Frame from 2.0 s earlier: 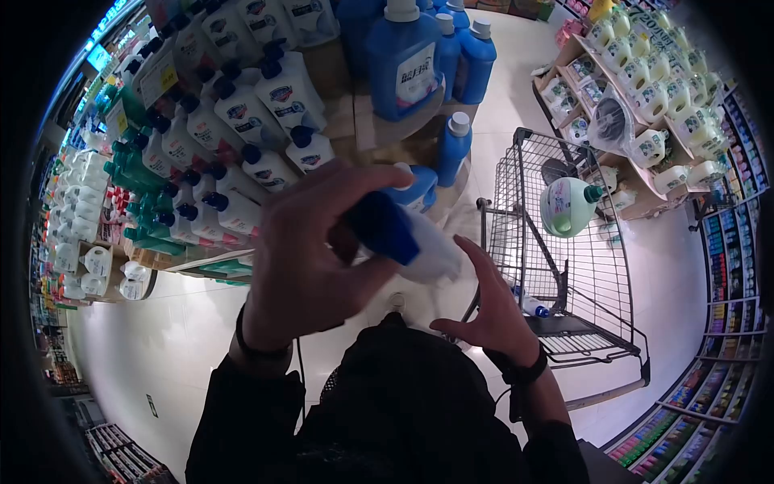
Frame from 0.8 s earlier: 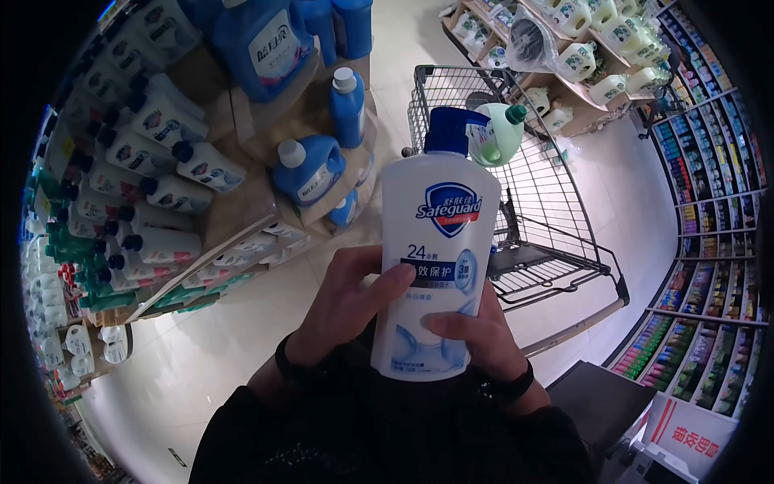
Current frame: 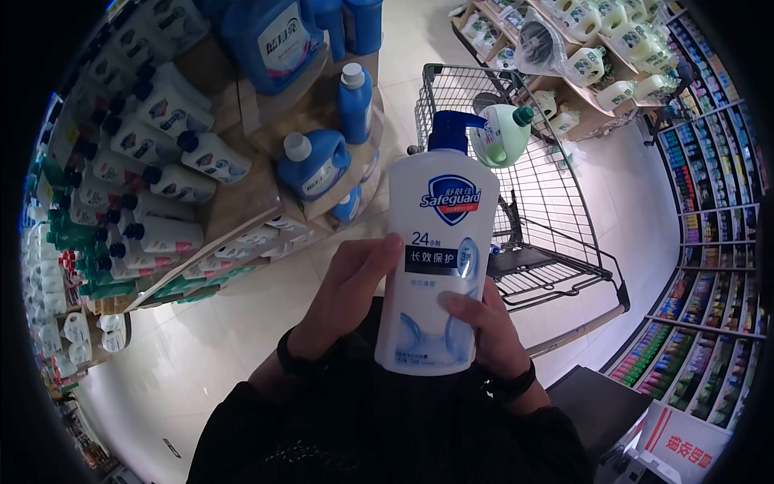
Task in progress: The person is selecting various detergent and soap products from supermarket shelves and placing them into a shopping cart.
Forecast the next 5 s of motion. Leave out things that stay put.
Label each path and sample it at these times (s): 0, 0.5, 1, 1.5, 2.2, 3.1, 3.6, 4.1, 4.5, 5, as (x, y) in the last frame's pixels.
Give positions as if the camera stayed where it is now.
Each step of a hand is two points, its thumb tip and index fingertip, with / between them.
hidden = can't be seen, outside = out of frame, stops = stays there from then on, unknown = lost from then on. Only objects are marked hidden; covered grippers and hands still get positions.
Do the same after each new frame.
white Safeguard pump bottle: (437, 252) (444, 249) (396, 236) (384, 242) (381, 236) (395, 230) (469, 298) (526, 241) (490, 214) (470, 228)
left hand: (394, 236)/(419, 265) (404, 250)/(414, 246) (372, 263)/(412, 233) (283, 296)/(431, 271) (275, 281)/(418, 241) (291, 265)/(414, 243) (424, 320)/(469, 254) (432, 264)/(439, 232) (369, 278)/(364, 270) (345, 298)/(340, 296)
right hand: (439, 310)/(423, 269) (458, 287)/(431, 265) (407, 327)/(435, 245) (434, 313)/(443, 260) (429, 319)/(431, 262) (439, 305)/(441, 255) (509, 314)/(525, 278) (553, 236)/(570, 224) (499, 213)/(513, 208) (486, 238)/(489, 229)

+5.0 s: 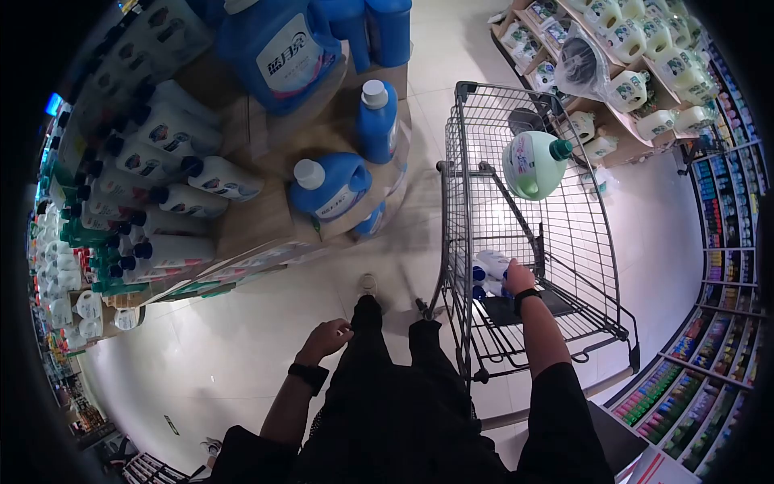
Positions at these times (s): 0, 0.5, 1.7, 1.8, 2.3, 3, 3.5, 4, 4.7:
white Safeguard pump bottle: (225, 178) (225, 178) (229, 179) (228, 185) (269, 298) (378, 358) (373, 368) (369, 366) (385, 362)
left hand: (353, 334)/(349, 329) (326, 318)/(325, 311) (239, 174)/(200, 182) (237, 181)/(202, 189) (288, 343)/(287, 262) (261, 404)/(437, 308) (267, 396)/(442, 324) (270, 383)/(438, 333) (273, 379)/(434, 316)
right hand: (509, 280)/(514, 270) (517, 285)/(523, 266) (470, 410)/(474, 390) (463, 409)/(467, 388) (355, 396)/(384, 306) (489, 430)/(345, 422) (429, 391)/(284, 365) (437, 415)/(297, 380) (470, 448)/(337, 402)

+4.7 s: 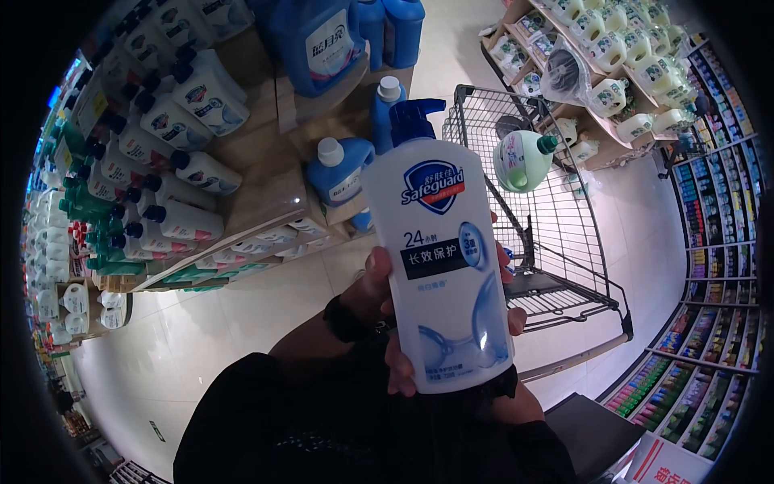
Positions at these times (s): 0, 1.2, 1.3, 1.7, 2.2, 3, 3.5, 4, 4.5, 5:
white Safeguard pump bottle: (439, 257) (431, 255) (432, 255) (434, 256) (438, 232) (516, 272) (497, 215) (470, 236) (476, 234) (437, 211)
left hand: (351, 257)/(474, 218) (385, 261)/(474, 231) (386, 259)/(475, 230) (386, 261)/(466, 232) (447, 274)/(441, 224) (468, 280)/(479, 241) (387, 266)/(383, 258) (342, 276)/(338, 271) (224, 214)/(212, 210) (210, 157)/(180, 157)
right hand: (524, 324)/(392, 307) (429, 361)/(432, 299) (431, 363)/(433, 298) (433, 361)/(435, 294) (459, 304)/(482, 258) (554, 270)/(572, 259) (509, 220)/(521, 212) (477, 240)/(487, 227) (483, 241)/(487, 230) (499, 246)/(496, 237)

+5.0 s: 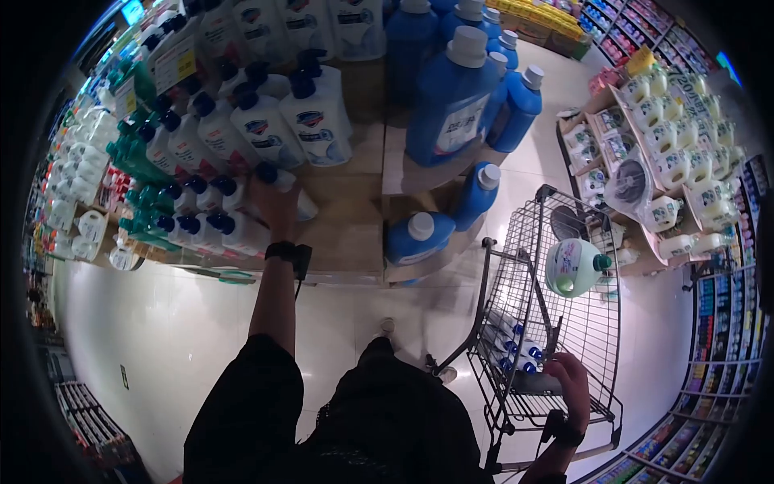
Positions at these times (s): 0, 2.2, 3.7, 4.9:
white Safeguard pump bottle: (288, 192) (560, 407) (587, 422) (624, 389)
left hand: (294, 186)/(260, 172) (515, 407)/(555, 359) (534, 370)/(542, 350) (541, 394)/(554, 369)

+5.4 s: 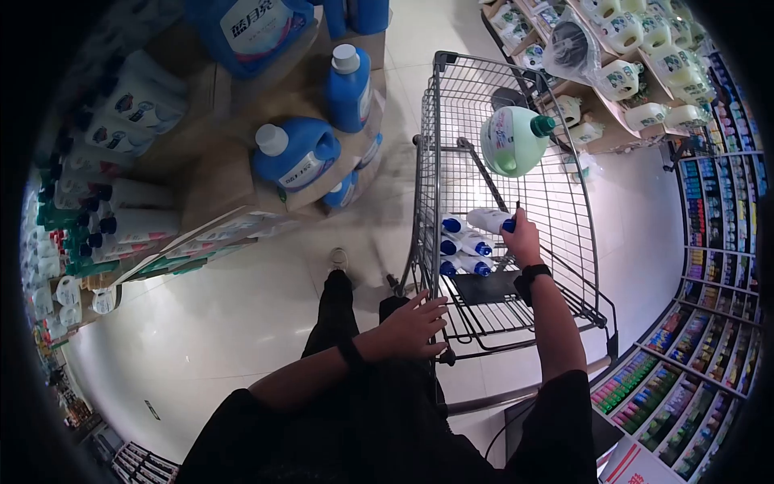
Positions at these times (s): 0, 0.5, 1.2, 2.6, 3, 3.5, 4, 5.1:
white Safeguard pump bottle: (490, 221) (476, 221) (488, 137) stops
left hand: (443, 346)/(443, 322) (445, 344)/(446, 324) (446, 336)/(439, 323) (459, 348)/(463, 328) (470, 310)/(477, 299) (490, 282)/(499, 259) (443, 237)/(450, 213) (290, 170)/(266, 138)
right hand: (502, 229)/(514, 219) (479, 234)/(491, 219) (519, 235)/(528, 229) (562, 313)/(558, 324) (572, 278)/(567, 289) (587, 243)/(584, 257) (592, 248)/(590, 256) (348, 160)/(351, 143)

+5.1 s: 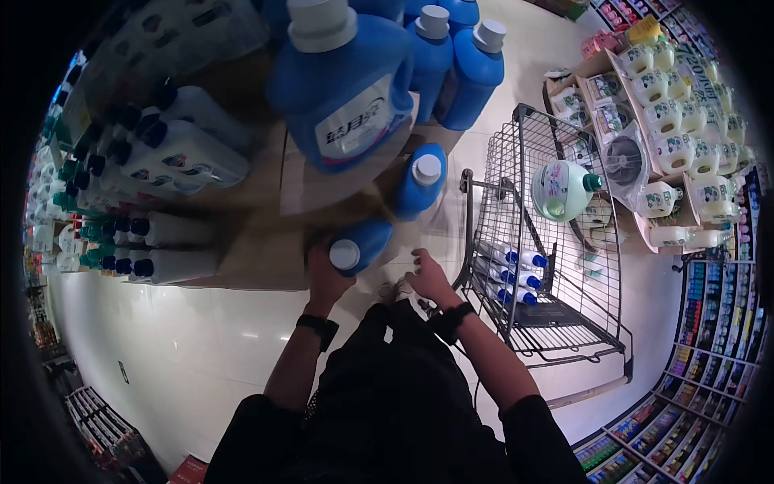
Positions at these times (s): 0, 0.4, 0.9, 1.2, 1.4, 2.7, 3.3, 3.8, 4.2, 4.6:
blue detergent jug with white cap: (359, 246) (355, 250) (366, 267) (396, 303) (435, 312) (410, 293) (445, 271) (431, 289) (384, 276) (383, 307)
left hand: (353, 272)/(335, 234) (358, 275)/(332, 241) (357, 295)/(335, 253) (368, 342)/(345, 260) (370, 377)/(363, 267) (347, 296)/(354, 279) (426, 335)/(429, 281) (429, 337)/(426, 313) (287, 355)/(288, 342) (275, 329)/(269, 337)
right hand: (408, 271)/(413, 252) (391, 241)/(382, 221) (392, 265)/(392, 252) (438, 306)/(451, 303) (508, 329)/(507, 325) (426, 341)/(424, 345) (444, 327)/(426, 310) (448, 343)/(458, 295) (461, 396)/(443, 314) (446, 423)/(434, 354)

